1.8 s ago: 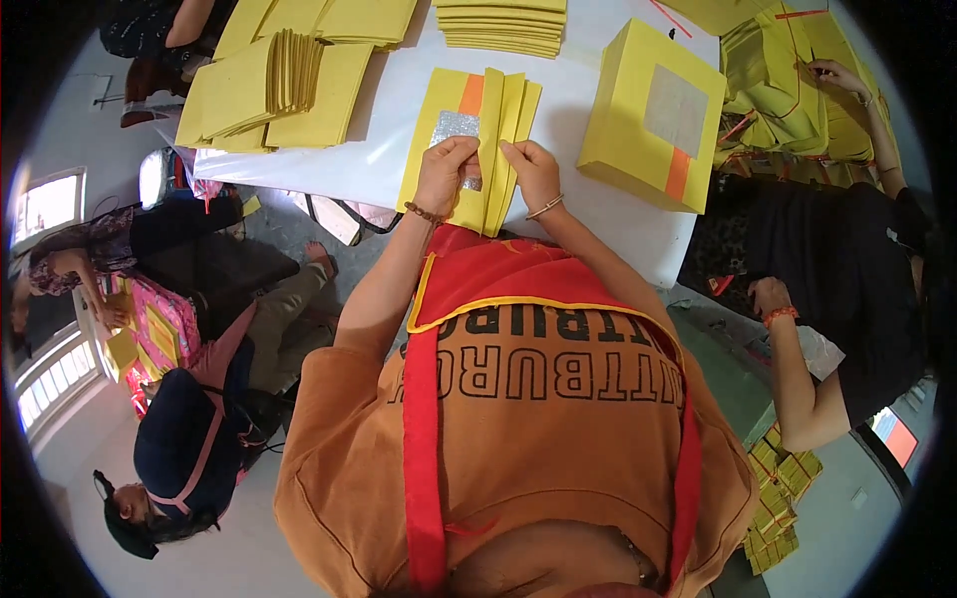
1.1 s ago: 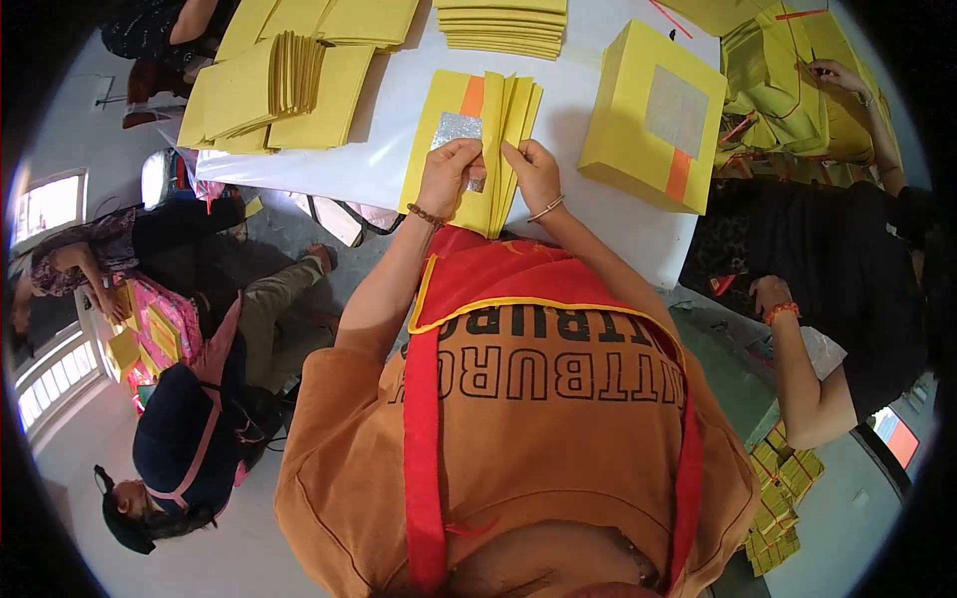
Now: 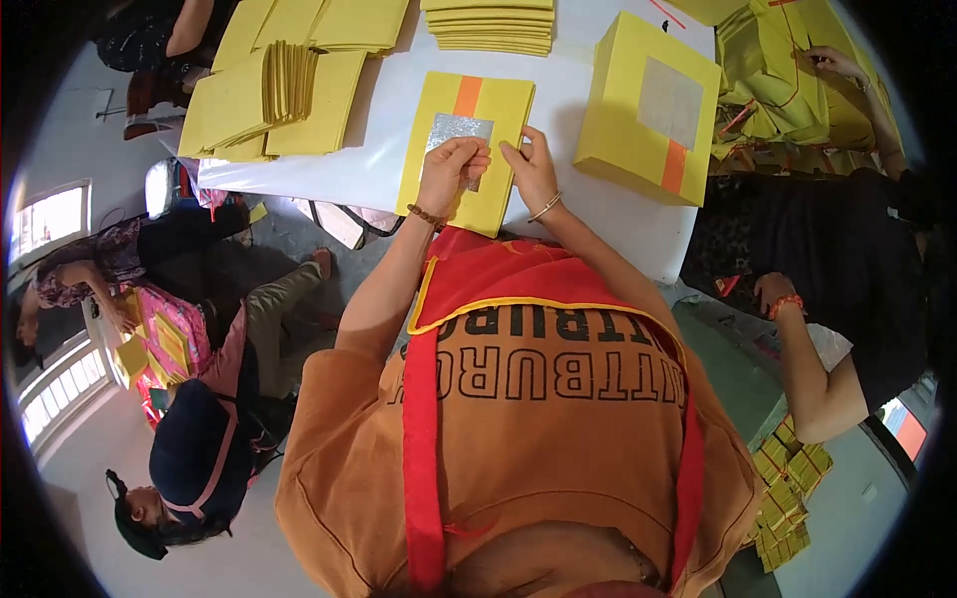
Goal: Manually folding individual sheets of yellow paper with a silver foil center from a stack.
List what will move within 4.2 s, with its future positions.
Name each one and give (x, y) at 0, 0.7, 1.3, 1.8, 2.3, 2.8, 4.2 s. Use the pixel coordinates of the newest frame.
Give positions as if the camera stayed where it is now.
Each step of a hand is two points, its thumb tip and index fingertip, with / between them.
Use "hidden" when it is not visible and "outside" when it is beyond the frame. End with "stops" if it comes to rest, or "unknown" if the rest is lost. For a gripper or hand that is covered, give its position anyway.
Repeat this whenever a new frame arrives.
thin stack of yellow paper with silver foil center: (464, 151) (468, 147) (495, 149) (495, 149) (470, 149) (445, 159) (430, 156)
left hand: (472, 144)/(482, 144) (475, 148)/(478, 148) (615, 174)/(616, 132) (606, 175)/(621, 143) (444, 142)/(411, 112) (425, 145)/(393, 99) (498, 20)/outside
right hand: (506, 142)/(515, 134) (622, 198)/(609, 169) (693, 172)/(696, 153) (696, 172)/(706, 148) (685, 175)/(689, 153) (674, 178)/(676, 157) (681, 174)/(680, 156)

